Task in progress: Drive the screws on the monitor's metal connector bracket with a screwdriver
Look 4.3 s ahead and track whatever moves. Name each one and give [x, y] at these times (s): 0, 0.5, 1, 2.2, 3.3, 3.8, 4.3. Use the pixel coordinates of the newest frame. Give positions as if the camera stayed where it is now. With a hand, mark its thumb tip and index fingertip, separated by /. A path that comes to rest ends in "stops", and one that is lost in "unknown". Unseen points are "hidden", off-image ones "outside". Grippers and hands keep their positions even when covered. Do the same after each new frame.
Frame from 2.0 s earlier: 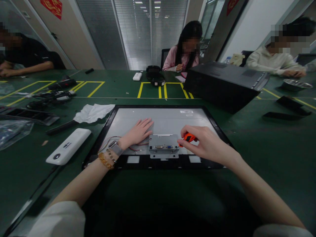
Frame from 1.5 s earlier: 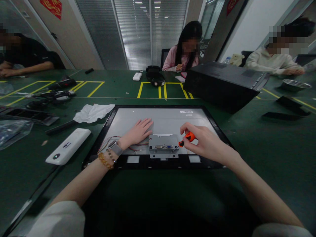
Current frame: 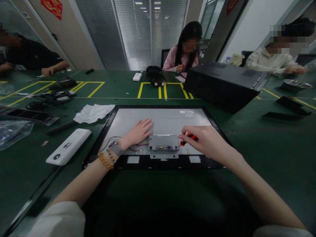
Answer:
right hand: [179, 137]/[183, 138] [184, 143]/[181, 137] [180, 136]/[185, 137] [185, 141]/[183, 145] [178, 139]/[183, 141] [180, 137]/[182, 137] [183, 139]/[182, 137]

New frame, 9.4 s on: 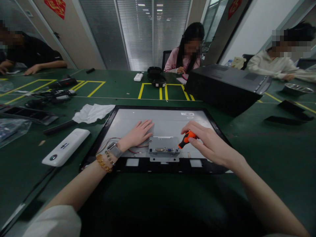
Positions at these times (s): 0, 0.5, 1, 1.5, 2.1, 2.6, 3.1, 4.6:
right hand: [186, 137]/[182, 138] [180, 141]/[187, 139] [183, 141]/[184, 139] [183, 144]/[183, 138] [181, 144]/[182, 138] [185, 147]/[183, 140] [186, 146]/[184, 138] [182, 143]/[184, 138]

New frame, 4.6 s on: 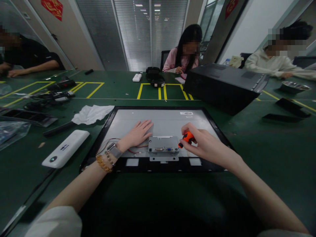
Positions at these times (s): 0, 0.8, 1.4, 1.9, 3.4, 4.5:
orange and black screwdriver: [181, 144] [180, 145] [179, 144] [171, 146] [169, 147] [170, 149]
right hand: [181, 142]/[182, 137] [181, 143]/[182, 138] [180, 143]/[180, 138] [175, 146]/[174, 141] [173, 150]/[170, 147] [174, 150]/[174, 146]

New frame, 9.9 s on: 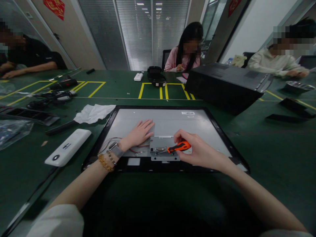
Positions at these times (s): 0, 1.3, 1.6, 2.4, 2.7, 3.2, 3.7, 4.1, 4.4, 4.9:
orange and black screwdriver: [171, 149] [164, 138] [165, 141] [168, 141] [169, 141] [173, 136] [194, 121] [197, 129] stops
right hand: [179, 152]/[176, 146] [165, 135]/[164, 135] [165, 137]/[168, 137] [166, 134]/[170, 133] [166, 134]/[171, 133] [171, 127]/[176, 128] [195, 122]/[193, 119] [200, 131]/[198, 129] [198, 132]/[197, 126] [176, 157]/[171, 134]

